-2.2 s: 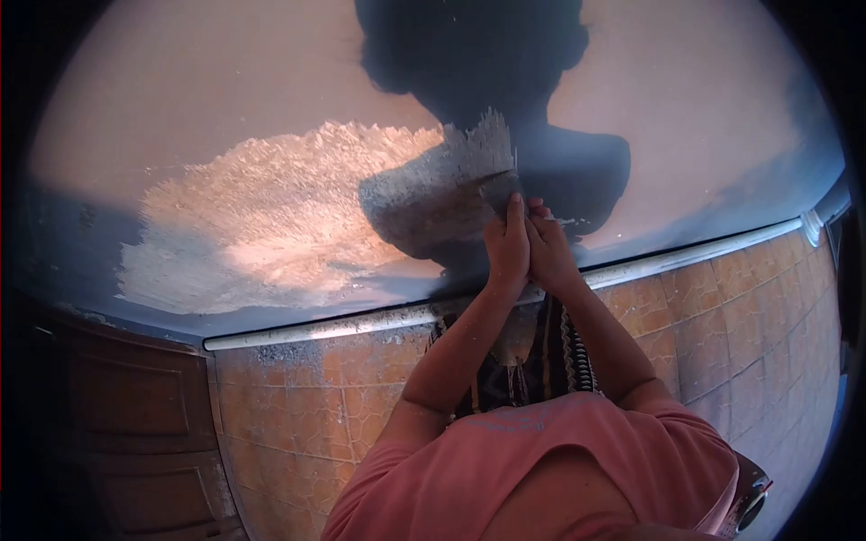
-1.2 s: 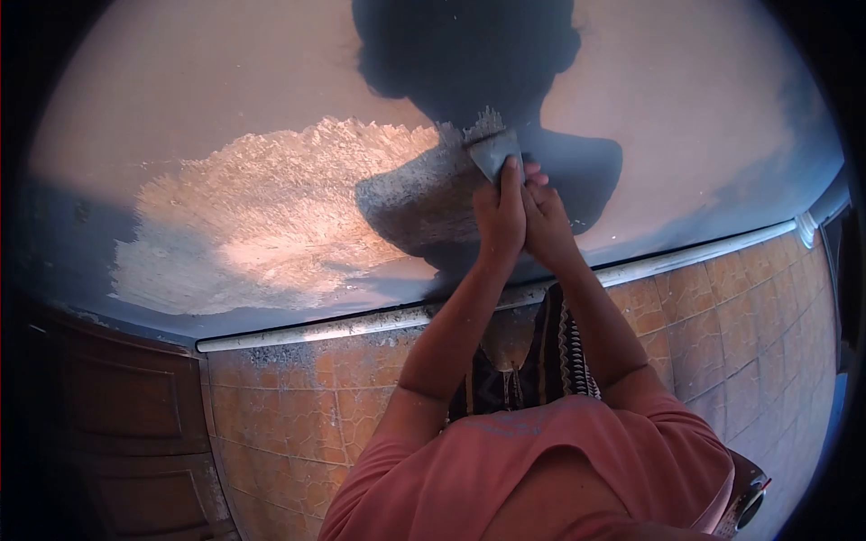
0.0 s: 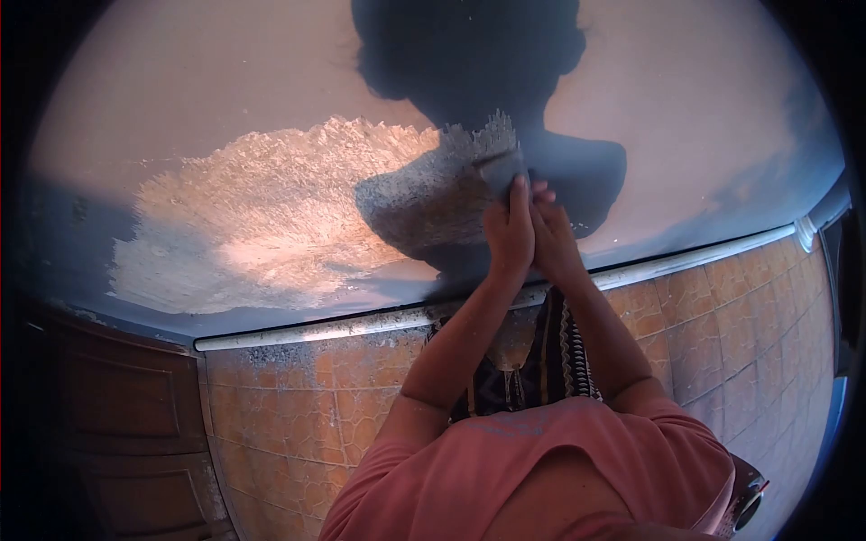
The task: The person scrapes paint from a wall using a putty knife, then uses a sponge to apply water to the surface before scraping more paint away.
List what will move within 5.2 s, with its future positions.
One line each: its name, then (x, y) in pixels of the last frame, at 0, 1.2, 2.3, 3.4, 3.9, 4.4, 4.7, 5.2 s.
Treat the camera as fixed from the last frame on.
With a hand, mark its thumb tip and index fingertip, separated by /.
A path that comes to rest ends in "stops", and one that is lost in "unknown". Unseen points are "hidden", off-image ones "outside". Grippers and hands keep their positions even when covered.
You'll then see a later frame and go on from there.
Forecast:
metal putty knife: (505, 174) (500, 168) (507, 233) (510, 213) (509, 205) (511, 216) stops
left hand: (518, 176)/(537, 182) (515, 166)/(537, 172) (517, 238)/(531, 248) (519, 217)/(534, 227) stops
right hand: (525, 203)/(517, 220) (526, 189)/(512, 209) (521, 255)/(512, 257) (524, 236)/(516, 241) stops

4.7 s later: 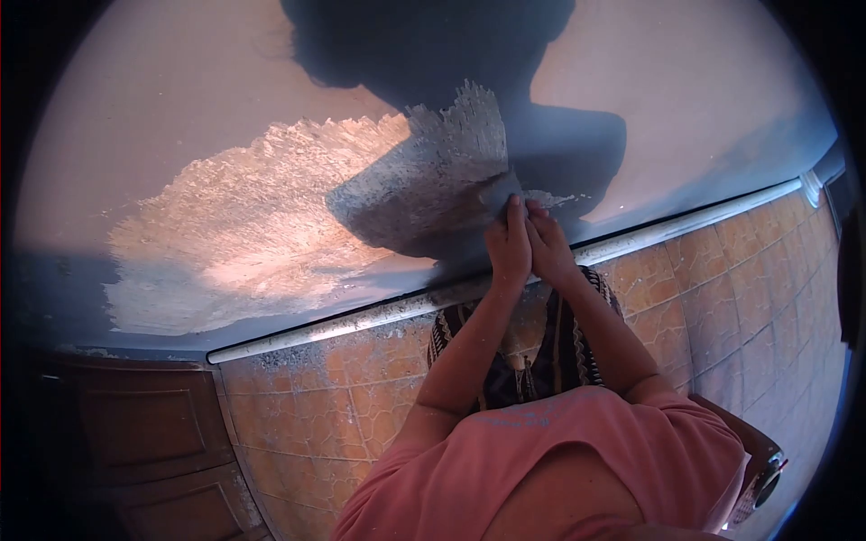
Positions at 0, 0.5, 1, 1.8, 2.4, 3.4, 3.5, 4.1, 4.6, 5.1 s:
metal putty knife: (502, 193) (501, 196) (501, 198) (498, 187) (484, 175) (496, 182) (496, 182) (502, 181) (499, 169) (495, 170)
left hand: (508, 197)/(534, 206) (513, 197)/(532, 207) (513, 204)/(532, 211) (510, 192)/(530, 202) (495, 182)/(524, 196) (507, 187)/(530, 200) (507, 185)/(529, 197) (513, 180)/(535, 190) stops
right hand: (521, 215)/(514, 223) (521, 218)/(515, 228) (522, 225)/(515, 236) (520, 213)/(512, 226) (507, 204)/(494, 227) (515, 205)/(498, 226) (514, 203)/(498, 222) (520, 198)/(507, 216) (520, 202)/(509, 216) (516, 194)/(506, 209)

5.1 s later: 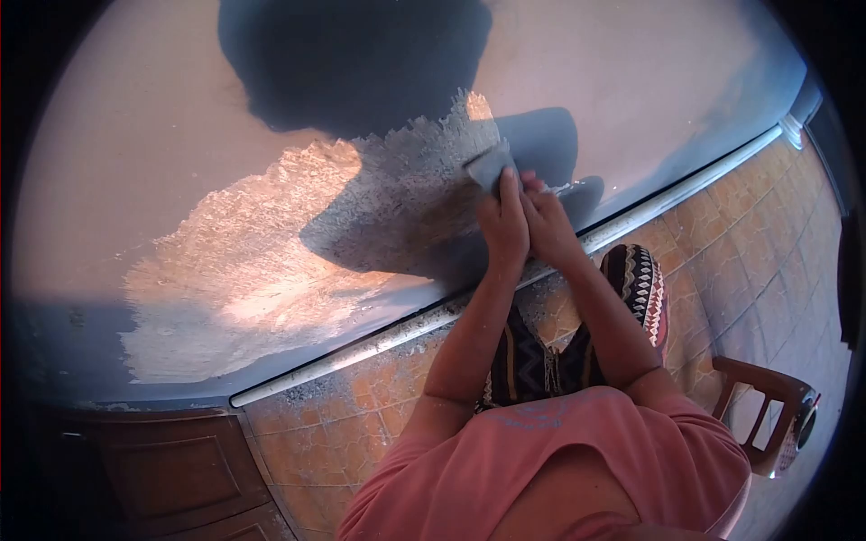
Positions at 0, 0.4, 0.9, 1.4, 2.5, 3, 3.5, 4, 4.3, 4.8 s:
metal putty knife: (492, 169) (488, 133) (488, 183) (493, 164) (494, 176) (495, 165) (494, 144) (496, 166) (499, 151) (492, 143)
left hand: (507, 172)/(528, 180) (502, 136)/(528, 144) (502, 184)/(530, 189) (511, 167)/(536, 174) (506, 176)/(531, 181) (511, 173)/(534, 179) (510, 143)/(532, 147) (511, 169)/(531, 172) (514, 154)/(536, 157) (508, 144)/(531, 148)
right hand: (516, 188)/(509, 205) (514, 173)/(503, 185) (515, 207)/(501, 214) (515, 198)/(500, 200) (518, 197)/(500, 199) (517, 192)/(501, 199) (523, 180)/(512, 194) (525, 193)/(519, 205) (528, 180)/(518, 191) (523, 178)/(514, 193)

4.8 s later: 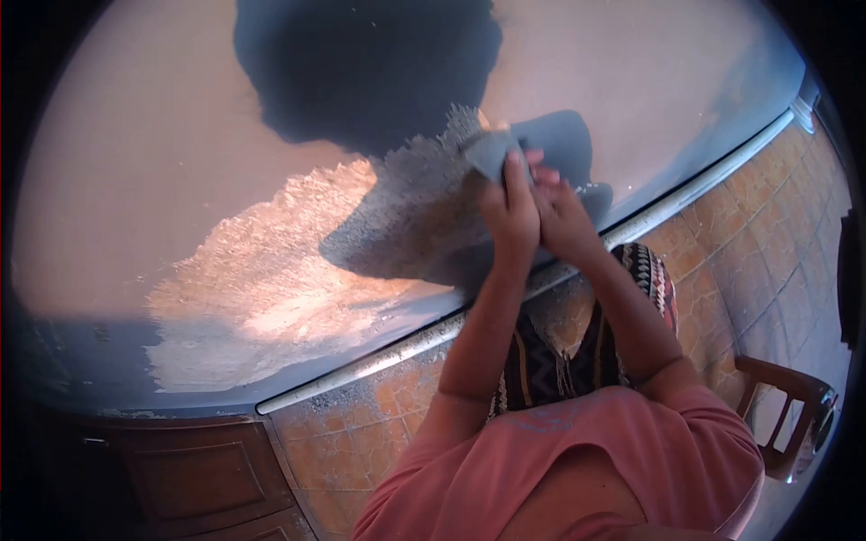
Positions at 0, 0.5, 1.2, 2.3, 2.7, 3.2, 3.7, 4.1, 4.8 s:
metal putty knife: (494, 154) (497, 147) (488, 149) (488, 159) (477, 125) (487, 164) (479, 125) (503, 206) (513, 203)
left hand: (508, 156)/(533, 157) (515, 150)/(540, 152) (507, 149)/(530, 149) (501, 157)/(528, 155) (492, 137)/(521, 134) (501, 158)/(526, 156) (501, 132)/(526, 133) (514, 209)/(534, 214) (524, 203)/(542, 209)
right hand: (527, 188)/(520, 202) (534, 185)/(527, 204) (527, 185)/(525, 212) (521, 189)/(518, 212) (518, 168)/(514, 196) (520, 189)/(515, 217) (515, 164)/(507, 197) (525, 226)/(511, 241) (532, 222)/(521, 231)

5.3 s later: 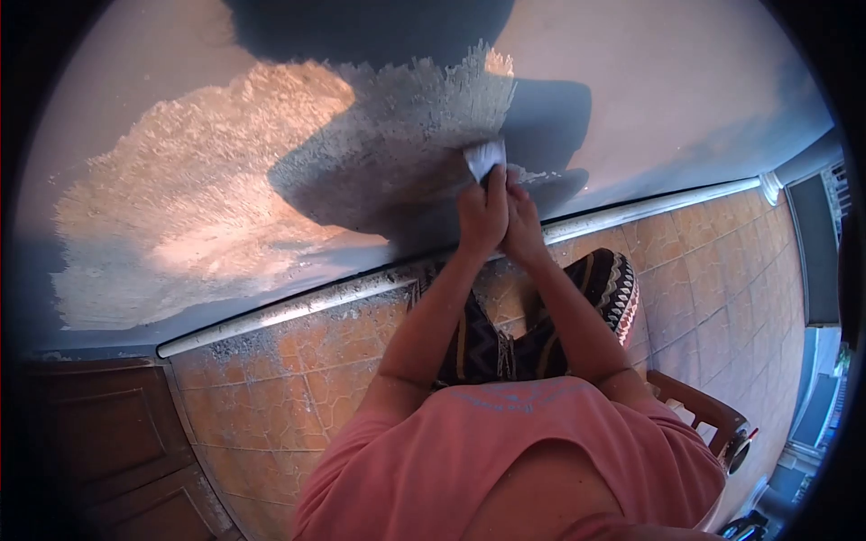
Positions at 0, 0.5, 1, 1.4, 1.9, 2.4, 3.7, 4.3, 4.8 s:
metal putty knife: (487, 164) (492, 166) (484, 171) (494, 155) (496, 147) (486, 170) (509, 109) (510, 164) (478, 169)
left hand: (499, 160)/(515, 176) (505, 171)/(518, 185) (497, 174)/(515, 187) (507, 160)/(523, 178) (505, 154)/(524, 171) (497, 171)/(515, 184) (525, 115)/(546, 131) (512, 195)/(513, 179) (491, 175)/(514, 187)
right hand: (500, 186)/(481, 192) (499, 198)/(487, 191) (498, 196)/(482, 200) (505, 185)/(489, 190) (509, 177)/(489, 190) (500, 197)/(482, 202) (516, 166)/(506, 155) (516, 193)/(524, 187) (497, 201)/(479, 217)

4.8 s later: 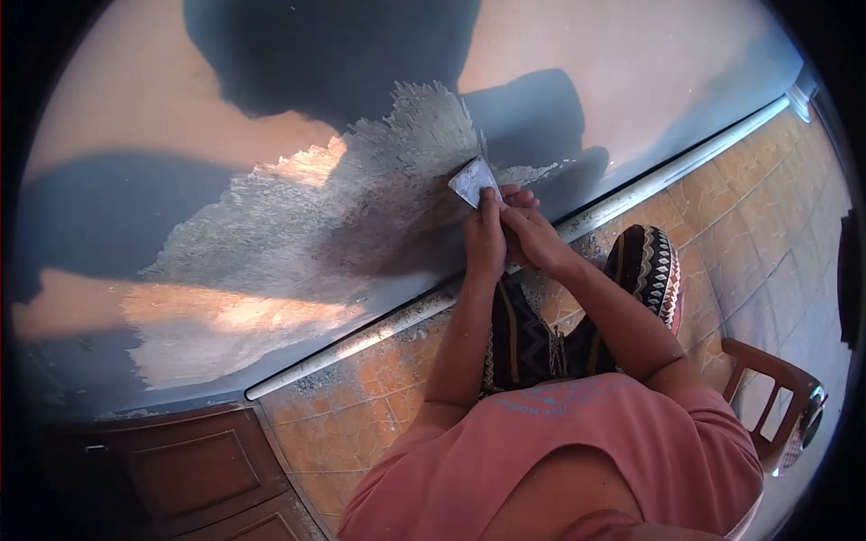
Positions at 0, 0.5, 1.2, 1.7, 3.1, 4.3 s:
metal putty knife: (476, 185) (479, 175) (478, 178) (482, 163) (467, 155) (476, 157)
left hand: (488, 189)/(517, 192) (495, 182)/(521, 193) (492, 175)/(523, 187) (494, 174)/(522, 183) (482, 153)/(516, 160) (487, 152)/(521, 156)
right hand: (503, 211)/(492, 231) (507, 201)/(493, 209) (509, 198)/(497, 201) (513, 191)/(498, 197) (505, 178)/(494, 189) (510, 169)/(498, 178)

